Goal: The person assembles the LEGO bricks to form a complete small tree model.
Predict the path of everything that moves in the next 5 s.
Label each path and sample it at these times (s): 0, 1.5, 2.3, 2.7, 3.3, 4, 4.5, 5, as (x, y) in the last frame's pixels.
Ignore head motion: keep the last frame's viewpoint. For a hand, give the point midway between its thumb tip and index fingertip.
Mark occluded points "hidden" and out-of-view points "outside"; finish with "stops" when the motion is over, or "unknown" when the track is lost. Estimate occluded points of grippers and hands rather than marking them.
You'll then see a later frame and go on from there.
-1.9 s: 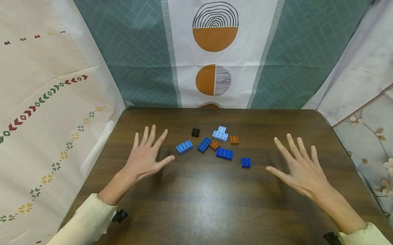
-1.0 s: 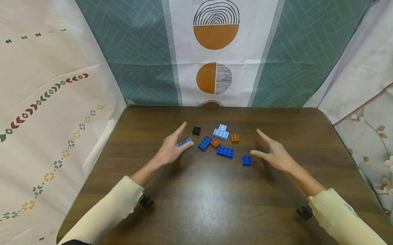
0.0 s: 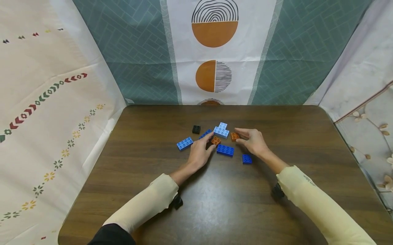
small orange brick: (216, 141) (210, 139) (213, 157) (214, 162) stops
small orange brick: (235, 136) (224, 145) (217, 163) (216, 168) stops
left hand: (213, 139) (209, 139) (211, 157) (211, 162) (213, 165) (214, 165) (215, 164) (200, 128)
right hand: (234, 134) (223, 145) (215, 161) (214, 164) stops

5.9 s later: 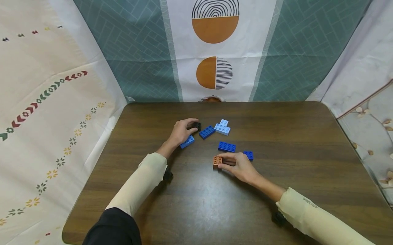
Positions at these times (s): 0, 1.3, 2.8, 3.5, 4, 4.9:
small black brick: (197, 126) (217, 159) stops
long sky-blue brick: (188, 142) (188, 142) (188, 142) (188, 140) (187, 141) (207, 151)
left hand: (196, 124) (217, 159) (190, 134) (187, 138) (187, 139) (206, 149)

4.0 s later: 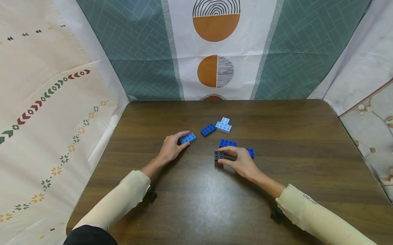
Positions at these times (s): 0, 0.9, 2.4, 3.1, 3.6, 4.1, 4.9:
long sky-blue brick: (188, 138) (207, 148) (211, 154) stops
long dark blue brick: (228, 144) (228, 144) (228, 144) (228, 144) (229, 144) (229, 143) (231, 152)
left hand: (188, 137) (206, 147) (213, 155) (213, 154) stops
right hand: (216, 157) (216, 156) (217, 156) (226, 141) (226, 144) (226, 143) (226, 153)

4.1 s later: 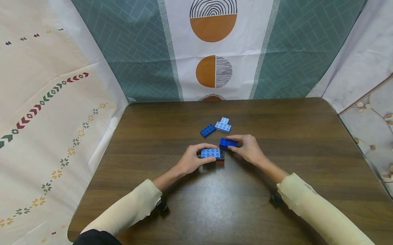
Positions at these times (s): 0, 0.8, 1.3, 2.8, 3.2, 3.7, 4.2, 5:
long dark blue brick: (228, 143) (230, 152) (229, 154) (228, 148) stops
left hand: (215, 153) (215, 153) (215, 153) (215, 150) (215, 149) (215, 149) (207, 130) (207, 130)
right hand: (226, 143) (226, 153) (221, 154) (216, 150) (218, 147) (228, 144) (227, 145) (218, 149)

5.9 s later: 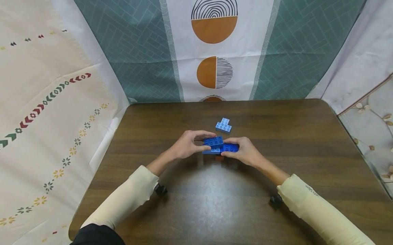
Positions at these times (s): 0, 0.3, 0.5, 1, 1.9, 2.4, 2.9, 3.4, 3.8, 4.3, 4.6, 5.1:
long dark blue brick: (231, 148) (231, 148) (231, 148) (230, 148) (233, 146) stops
small dark blue brick: (249, 149) (249, 149) (249, 149) (249, 149) (249, 149) (249, 149) (249, 149) (249, 149) (249, 149) (250, 149) (251, 141) (239, 142)
right hand: (220, 149) (220, 149) (220, 149) (218, 147) (219, 146) (219, 146) (219, 146) (236, 138) (244, 149) (246, 149) (246, 142) (236, 143)

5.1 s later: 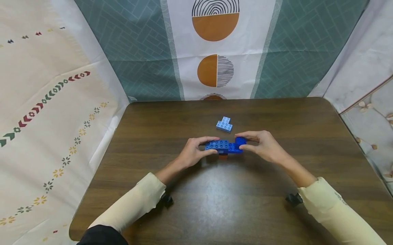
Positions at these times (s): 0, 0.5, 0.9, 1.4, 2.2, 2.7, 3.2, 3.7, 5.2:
small dark blue brick: (240, 142) (233, 144) (234, 145) (234, 145) (233, 145) (234, 145) (234, 145) (235, 145) (237, 143)
long pale blue brick: (224, 126) (224, 126) (224, 126) (224, 126) (224, 126) (221, 127) (212, 128) (221, 141) (224, 143)
left hand: (217, 146) (217, 146) (216, 146) (217, 146) (219, 122) (217, 122) (212, 127) (220, 142) (222, 144)
right hand: (237, 142) (229, 146) (228, 147) (225, 146) (225, 147) (225, 147) (225, 147) (226, 147) (228, 143)

